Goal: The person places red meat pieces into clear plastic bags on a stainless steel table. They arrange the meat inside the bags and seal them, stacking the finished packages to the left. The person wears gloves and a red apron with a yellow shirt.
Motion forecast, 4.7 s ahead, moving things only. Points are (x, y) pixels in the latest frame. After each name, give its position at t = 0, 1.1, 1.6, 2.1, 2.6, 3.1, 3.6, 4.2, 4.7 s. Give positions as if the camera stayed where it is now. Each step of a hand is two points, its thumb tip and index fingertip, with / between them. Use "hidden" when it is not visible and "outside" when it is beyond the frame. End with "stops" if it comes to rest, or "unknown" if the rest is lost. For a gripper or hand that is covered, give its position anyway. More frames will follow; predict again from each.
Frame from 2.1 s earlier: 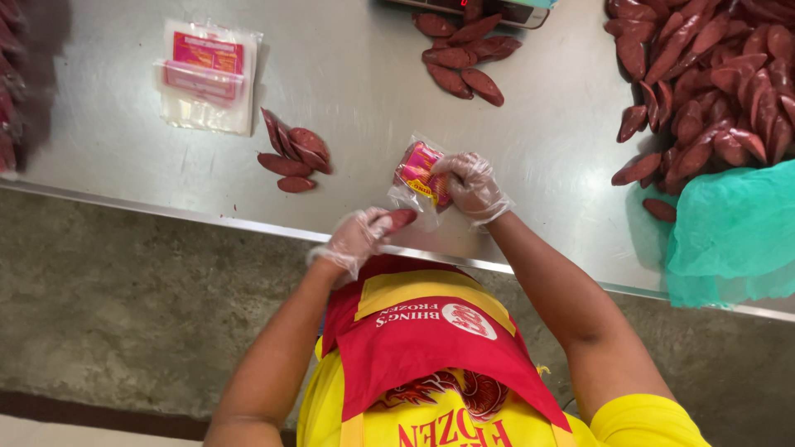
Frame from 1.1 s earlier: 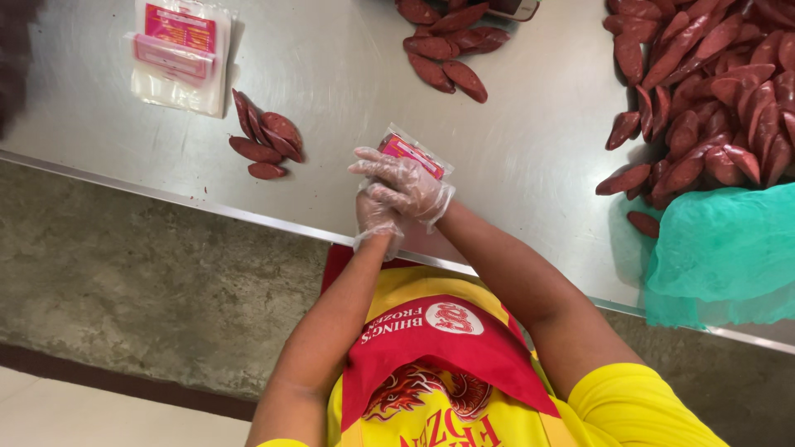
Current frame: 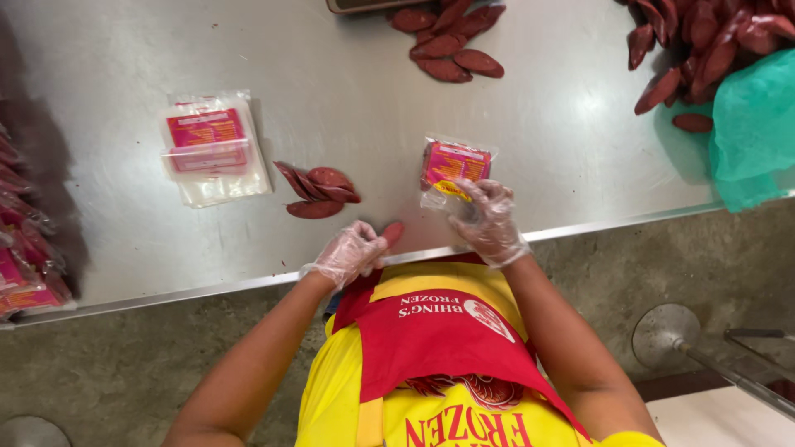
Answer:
clear plastic bag with pink label: (453, 175) (442, 167) (443, 173) (445, 167) (447, 164) (444, 171) (444, 164) stops
red meat slice: (314, 209) (307, 206) (345, 245) (423, 212) hidden hidden hidden hidden hidden
red meat slice: (292, 179) (292, 179) (292, 179) (292, 179) (292, 179) (277, 185) (428, 213) hidden hidden
red meat slice: (330, 179) (330, 179) (330, 179) (330, 179) (330, 179) (330, 179) (330, 179) (330, 179) (312, 184)
left hand: (385, 243)/(375, 242) (313, 221)/(297, 199) (351, 253)/(336, 242) (430, 219)/(429, 197) (414, 203)/(413, 193) (282, 203)/(273, 204) (429, 228)/(434, 227) (432, 201)/(433, 206) (322, 191)/(322, 183)
right hand: (452, 221)/(459, 184) (444, 202)/(440, 172) (442, 198)/(432, 182) (438, 200)/(431, 181) (441, 198)/(430, 183) (456, 198)/(443, 173) (455, 202)/(452, 179) (452, 202)/(446, 181) (448, 204)/(448, 177)

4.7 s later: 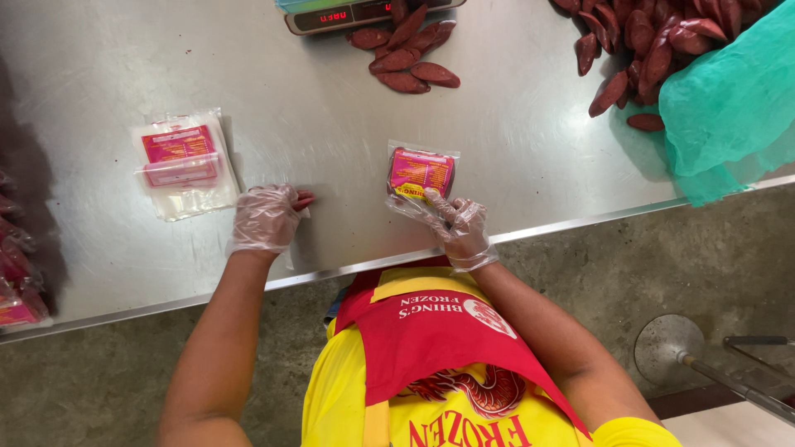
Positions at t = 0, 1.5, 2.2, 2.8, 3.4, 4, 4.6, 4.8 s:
red meat slice: (298, 199) (383, 236) hidden hidden hidden hidden hidden hidden
red meat slice: (299, 207) (299, 207) (299, 207) (299, 207) (329, 214) (413, 223) (414, 228) (414, 233)
left hand: (304, 206)/(305, 198) (380, 246)/(379, 242) (413, 211)/(414, 199) (405, 228)/(422, 213) (341, 218)/(327, 212) (409, 222)/(411, 209) (410, 223)/(412, 223) (400, 239)/(404, 234)
right hand: (428, 218)/(426, 192) (430, 219)/(424, 187) (430, 217)/(421, 198) (434, 217)/(428, 199) (426, 210)/(425, 188) (421, 212)/(411, 192) (422, 208)/(421, 174) (424, 204)/(417, 177)

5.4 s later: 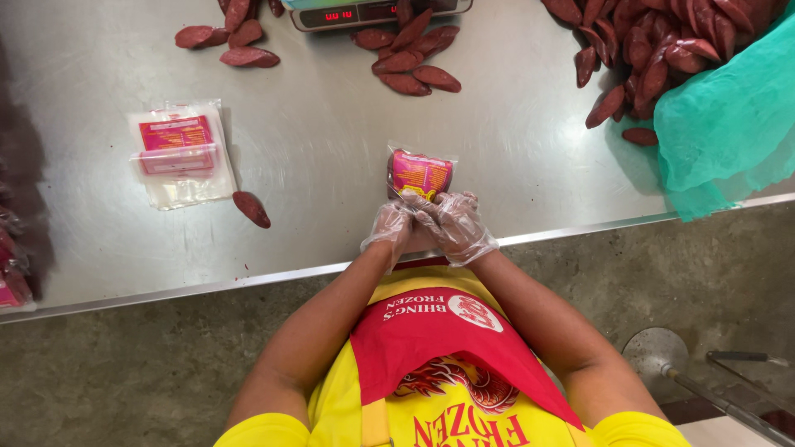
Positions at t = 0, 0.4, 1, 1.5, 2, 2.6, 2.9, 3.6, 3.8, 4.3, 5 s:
clear plastic bag with pink label: (419, 178) (420, 185) (419, 184) (420, 179) (422, 178) (421, 184) (423, 183) (396, 182) (395, 199) (373, 218) (383, 213)
red meat slice: (251, 209) (249, 211) (336, 224) (402, 227) hidden hidden hidden hidden hidden hidden hidden
left hand: (412, 205)/(418, 210) (264, 214)/(227, 210) (336, 217)/(340, 220) (403, 237)/(403, 219) (405, 218)/(406, 206) (398, 201)/(406, 200) (390, 200)/(387, 190) (369, 196)/(379, 179) (375, 198)/(383, 193) (331, 215)/(348, 202) (383, 195)/(383, 195)
right hand: (420, 218)/(408, 196) (417, 216)/(414, 188) (410, 211)/(399, 195) (408, 225)/(399, 199) (412, 219)/(398, 195) (411, 218)/(397, 199) (410, 217)/(397, 197) (422, 209)/(411, 182) (423, 206)/(412, 177) (404, 216)/(387, 183) (428, 175)/(423, 165)

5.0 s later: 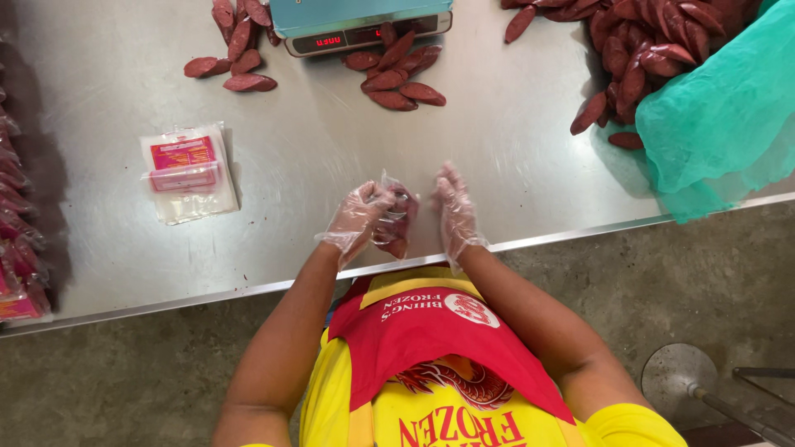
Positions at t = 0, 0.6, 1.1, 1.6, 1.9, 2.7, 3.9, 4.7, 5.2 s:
clear plastic bag with pink label: (395, 216) (418, 237) (418, 214) (411, 215) (401, 231) (397, 243) (364, 260) (78, 182) (79, 193)
left hand: (394, 198)/(394, 199) (408, 248)/(415, 187) (394, 181)/(412, 192) (406, 206)/(410, 198) (389, 238)/(390, 232) (374, 227)/(361, 227) (355, 272)/(353, 250) (67, 196)/(65, 175) (167, 86)/(151, 94)
right hand: (438, 177)/(432, 170) (435, 204)/(402, 217) (441, 215)/(425, 194) (425, 208)/(423, 201) (417, 235)/(419, 231) (420, 229)/(421, 223) (375, 246)/(377, 236) (306, 236)/(304, 234) (299, 231)/(294, 233)

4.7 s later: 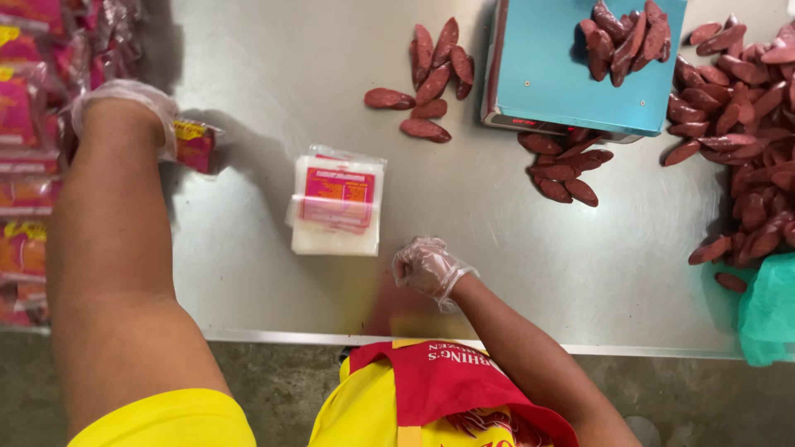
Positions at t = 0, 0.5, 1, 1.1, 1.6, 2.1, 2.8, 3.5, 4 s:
clear plastic bag with pink label: (338, 199) (338, 199) (338, 199) (338, 199) (338, 199) (365, 224) (358, 220) (349, 222) (338, 254)
bunch of red meat slices: (426, 82) (426, 82) (448, 77) (457, 98) (466, 270) (447, 308) stops
left hand: (165, 154)/(162, 122) (318, 69)/(287, 63) (485, 66)/(457, 41) (490, 89)/(470, 65) (483, 267)/(480, 241) (368, 245)/(358, 216) (363, 238)/(352, 230) (340, 222)/(335, 220) (324, 234)/(321, 230)
right hand: (402, 283)/(402, 282) (399, 278)/(395, 279) (404, 290)/(403, 289) (406, 291)/(403, 289) (489, 286)/(484, 285) (471, 313)/(470, 314) (466, 330)/(465, 330) (423, 320)/(422, 316) (363, 278)/(358, 239)

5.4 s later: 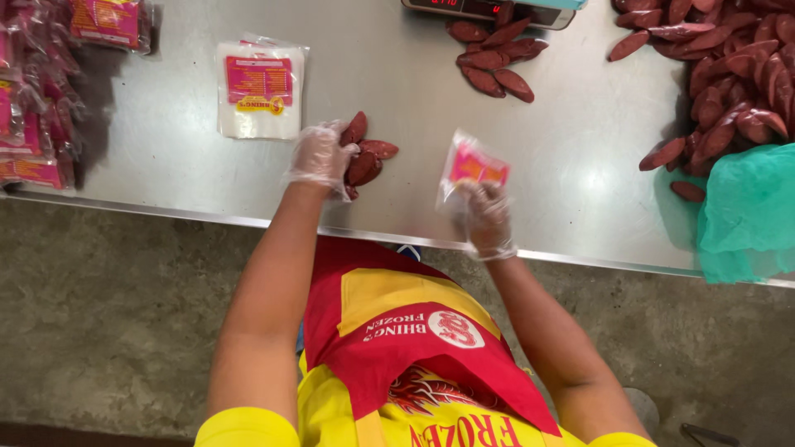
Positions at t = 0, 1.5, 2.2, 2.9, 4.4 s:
clear plastic bag with pink label: (473, 174) (474, 201) stops
red meat slice: hidden (429, 228) (457, 181) hidden hidden
red meat slice: hidden (310, 170) (310, 170) (332, 203) hidden
left hand: (352, 151)/(344, 132) (434, 235)/(429, 234) (421, 208)/(422, 199) (328, 203)/(318, 195) (351, 184)/(330, 161)
right hand: (465, 192)/(462, 187) (457, 219)/(451, 193) (455, 219)/(454, 192) (465, 217)/(469, 194) (468, 234)/(464, 205)

